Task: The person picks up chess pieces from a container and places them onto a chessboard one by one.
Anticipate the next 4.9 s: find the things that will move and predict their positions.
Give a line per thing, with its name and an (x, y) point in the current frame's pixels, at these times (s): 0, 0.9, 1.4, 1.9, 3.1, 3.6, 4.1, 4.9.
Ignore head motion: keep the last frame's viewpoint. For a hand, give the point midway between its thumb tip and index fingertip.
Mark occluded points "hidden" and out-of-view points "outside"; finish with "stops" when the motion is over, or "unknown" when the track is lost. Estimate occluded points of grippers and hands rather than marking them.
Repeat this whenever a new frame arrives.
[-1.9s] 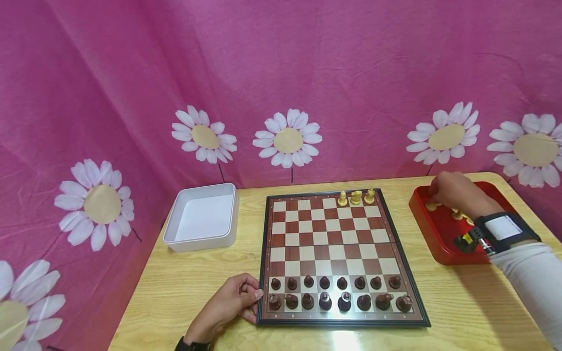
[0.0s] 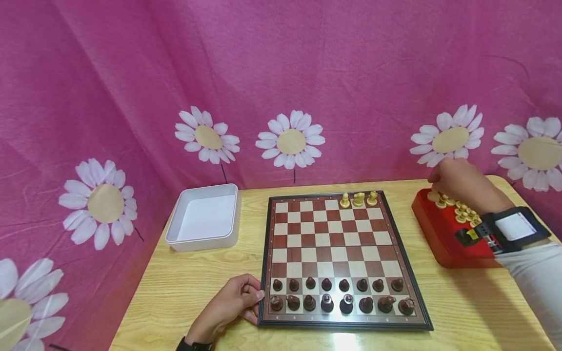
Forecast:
white chess queen: (434, 193) (393, 185) (363, 191) (339, 192) (331, 199) stops
right hand: (427, 186) (391, 180) (360, 183) (337, 185) (331, 191) (332, 193) (331, 192) (377, 176)

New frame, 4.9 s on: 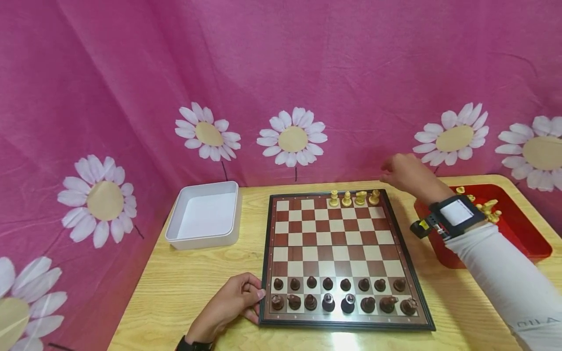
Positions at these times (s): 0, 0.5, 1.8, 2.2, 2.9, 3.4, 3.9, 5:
white chess king: (459, 192) (459, 192) (455, 198) (455, 199) (458, 195) (461, 184) (435, 177) (366, 176)
right hand: (379, 175) (426, 169) (455, 191) (454, 192) (457, 187) (457, 175) (429, 171) (364, 174)

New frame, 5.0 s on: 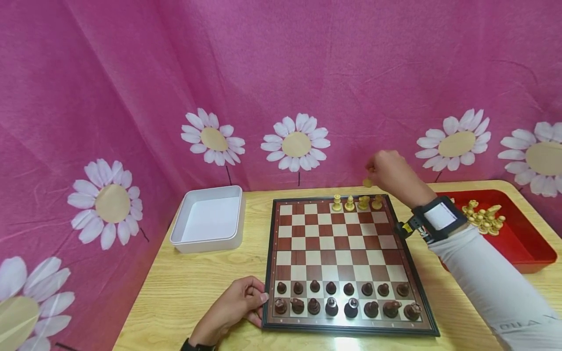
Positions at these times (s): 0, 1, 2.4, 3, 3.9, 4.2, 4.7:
white chess king: (369, 180) (328, 190) (322, 204) stops
right hand: (367, 178) (329, 182) (321, 196) (322, 195) (322, 193) (334, 190) (366, 186)

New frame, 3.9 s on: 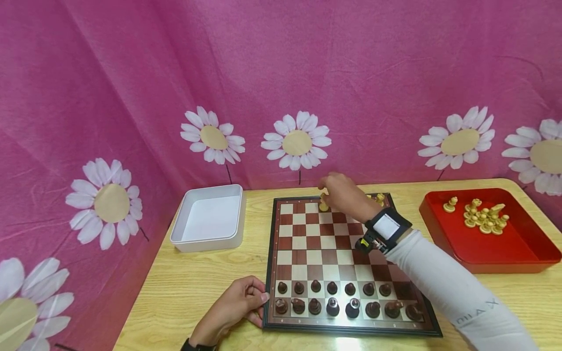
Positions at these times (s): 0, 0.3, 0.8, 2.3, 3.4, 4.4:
right hand: (323, 192) (335, 189) (367, 184) (438, 197) (443, 211) (445, 193)

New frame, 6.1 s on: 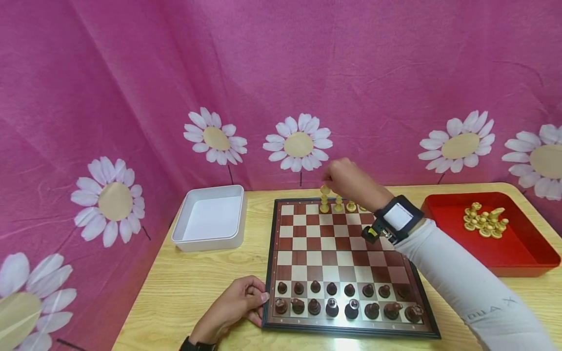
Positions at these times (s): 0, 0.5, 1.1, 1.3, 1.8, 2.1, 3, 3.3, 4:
white chess bishop: (326, 188) (314, 200) (311, 204) stops
right hand: (326, 184) (313, 196) (313, 201) (314, 200) (313, 202) (310, 201) (367, 184) (402, 186) (454, 187)

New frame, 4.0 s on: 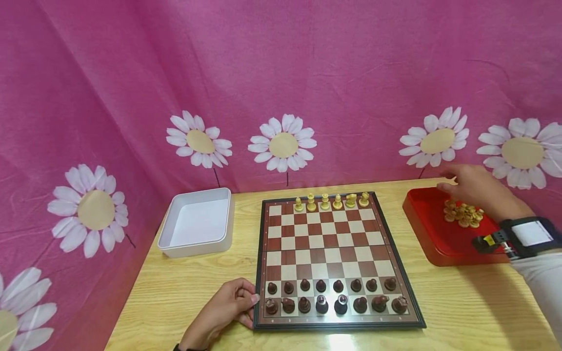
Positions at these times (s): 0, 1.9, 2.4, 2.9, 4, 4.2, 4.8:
white chess knight: hidden hidden (471, 201) hidden hidden hidden (329, 179)

